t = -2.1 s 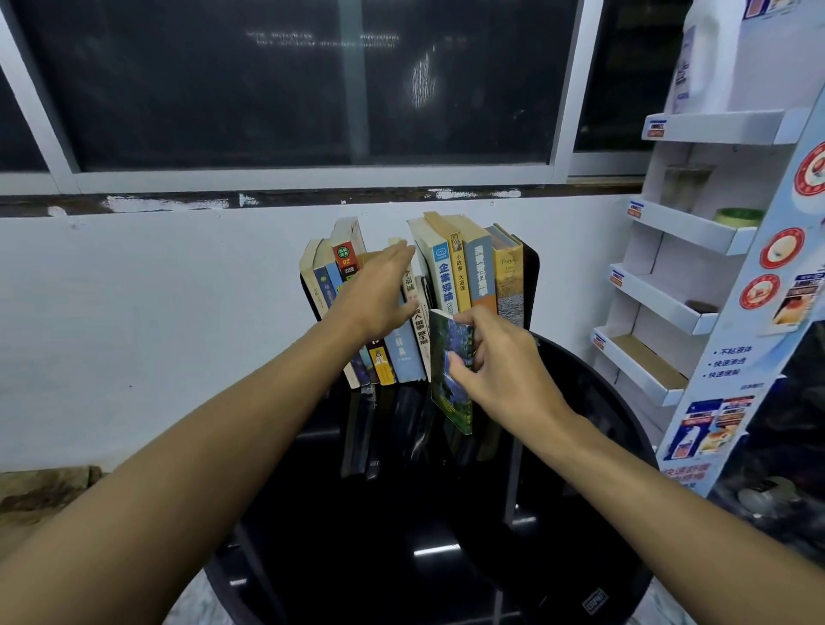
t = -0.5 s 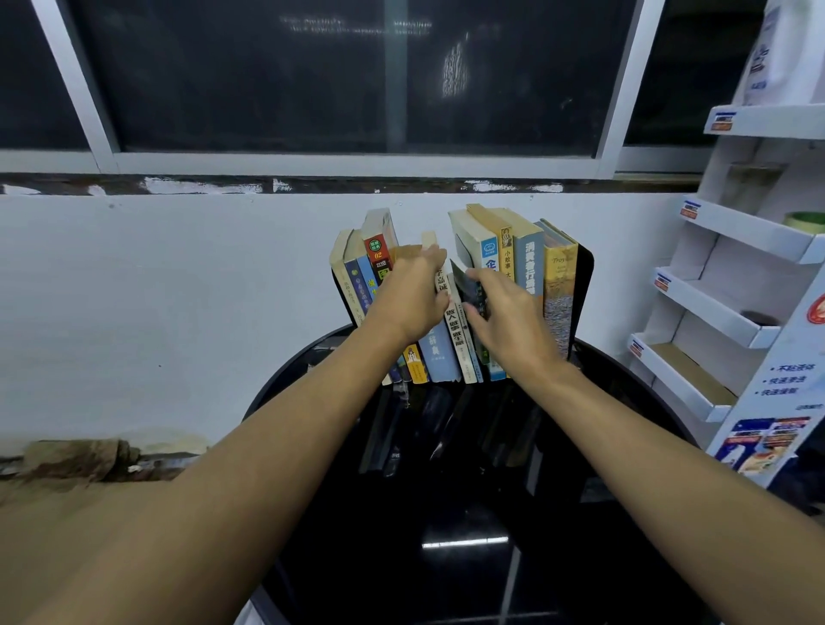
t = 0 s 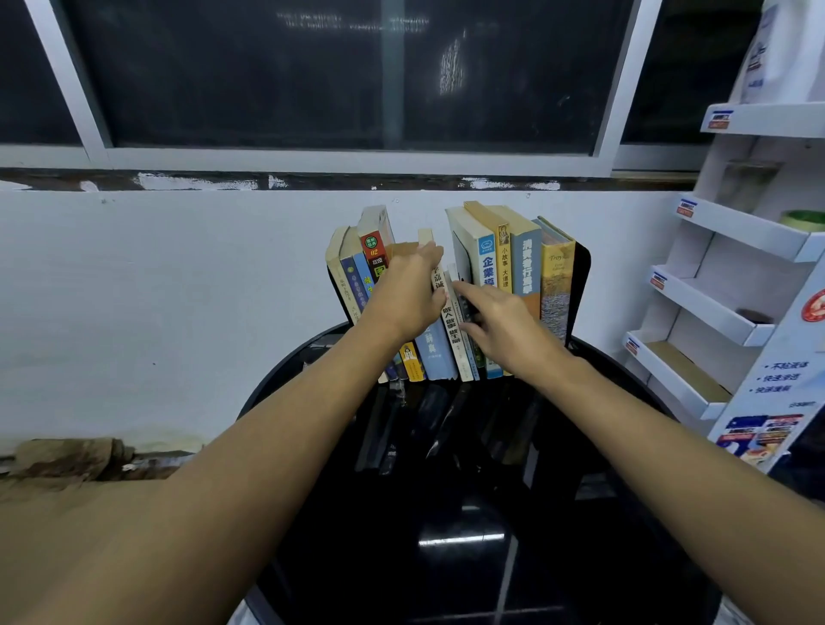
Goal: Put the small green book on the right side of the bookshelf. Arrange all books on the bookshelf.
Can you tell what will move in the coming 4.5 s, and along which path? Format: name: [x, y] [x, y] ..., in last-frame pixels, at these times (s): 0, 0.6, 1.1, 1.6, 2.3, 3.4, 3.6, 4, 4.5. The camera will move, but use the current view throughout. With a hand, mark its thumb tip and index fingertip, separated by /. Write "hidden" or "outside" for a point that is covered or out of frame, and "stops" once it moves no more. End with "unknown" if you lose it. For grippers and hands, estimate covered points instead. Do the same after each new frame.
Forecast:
left hand: [441, 288]/[434, 262] [442, 287]/[435, 265] [443, 286]/[434, 259] [449, 281]/[445, 245] [441, 323]/[430, 262] [415, 340]/[347, 289] [424, 339]/[362, 286] [427, 343]/[365, 290] [442, 334]/[379, 295]
right hand: [462, 326]/[455, 280] [474, 321]/[471, 293] [474, 319]/[472, 298] [476, 327]/[477, 307] [476, 310]/[469, 292] [382, 267]/[350, 238] [392, 263]/[365, 240] [385, 271]/[368, 243] [379, 268]/[368, 248]

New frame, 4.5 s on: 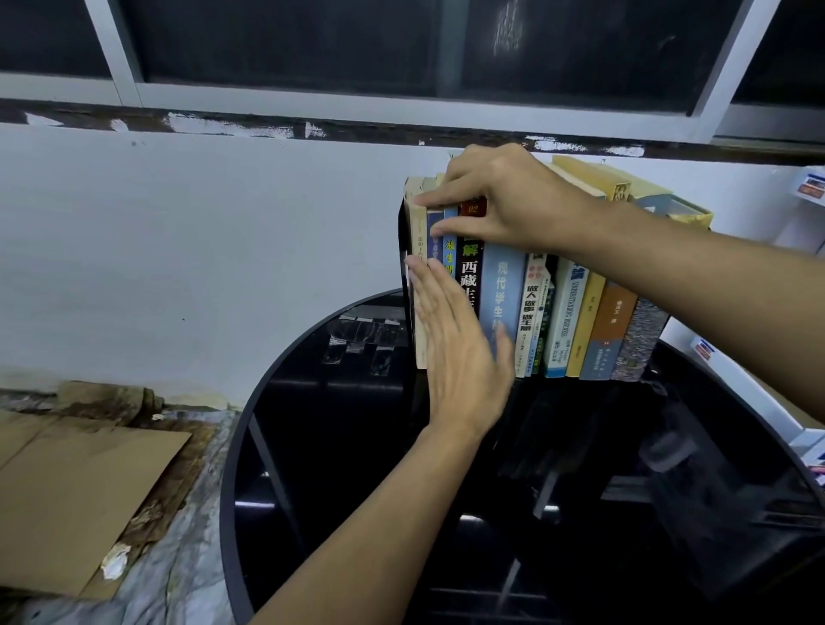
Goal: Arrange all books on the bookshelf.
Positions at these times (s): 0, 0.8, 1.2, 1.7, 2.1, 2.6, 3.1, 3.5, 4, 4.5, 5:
left hand: [500, 320]/[427, 264] [490, 320]/[423, 263] [493, 319]/[422, 265] [443, 334]/[425, 255] [440, 332]/[426, 255] [441, 327]/[425, 255] [481, 317]/[446, 252] [482, 320]/[445, 253] [481, 317]/[445, 254] [514, 324]/[464, 251] [526, 326]/[482, 250]
right hand: [430, 229]/[417, 203] [441, 238]/[416, 194] [442, 239]/[418, 196] [457, 253]/[427, 203] [456, 250]/[433, 205] [460, 248]/[433, 203] [495, 249]/[473, 167] [498, 252]/[484, 231] [491, 246]/[480, 227] [511, 261]/[481, 227] [516, 258]/[490, 226]

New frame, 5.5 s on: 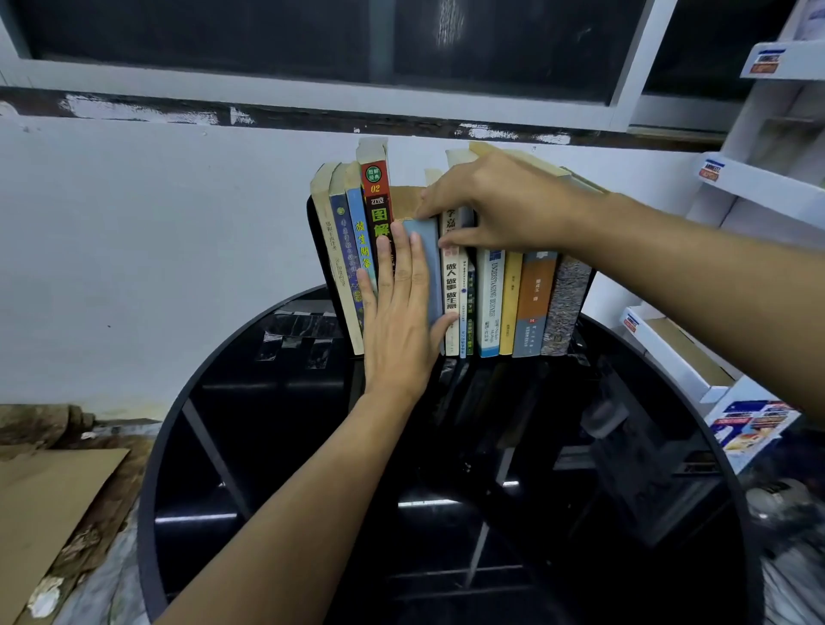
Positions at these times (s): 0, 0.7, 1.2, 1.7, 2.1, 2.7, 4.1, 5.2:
left hand: [457, 310]/[408, 234] [471, 307]/[412, 220] [472, 315]/[408, 221] [474, 316]/[408, 219] [479, 310]/[413, 221] [498, 307]/[423, 213] [518, 305]/[477, 211] [544, 298]/[499, 215]
right hand: [443, 243]/[419, 211] [474, 274]/[471, 244] [467, 279]/[462, 247] [464, 278]/[458, 245] [470, 276]/[466, 250] [503, 215]/[491, 175] [515, 227]/[483, 172] [532, 226]/[513, 152]

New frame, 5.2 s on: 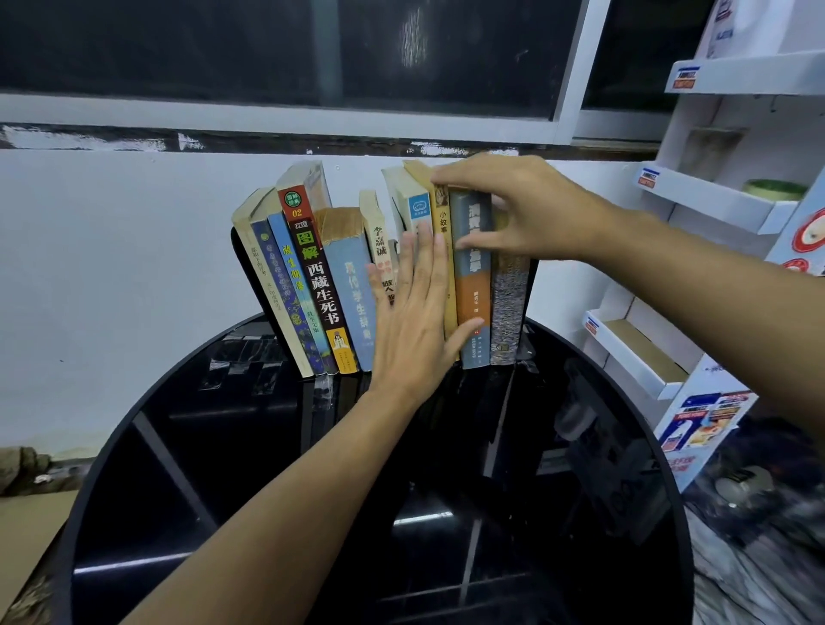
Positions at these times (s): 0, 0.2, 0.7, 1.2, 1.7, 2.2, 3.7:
left hand: [482, 310]/[430, 232] [473, 314]/[430, 232] [469, 311]/[430, 232] [468, 309]/[434, 232] [500, 331]/[456, 239] [505, 334]/[456, 240] [497, 327]/[455, 239]
right hand: [462, 241]/[438, 171] [469, 244]/[439, 176] [461, 241]/[438, 177] [460, 239]/[440, 177] [503, 263]/[489, 202] [497, 261]/[478, 204] [490, 253]/[479, 196]

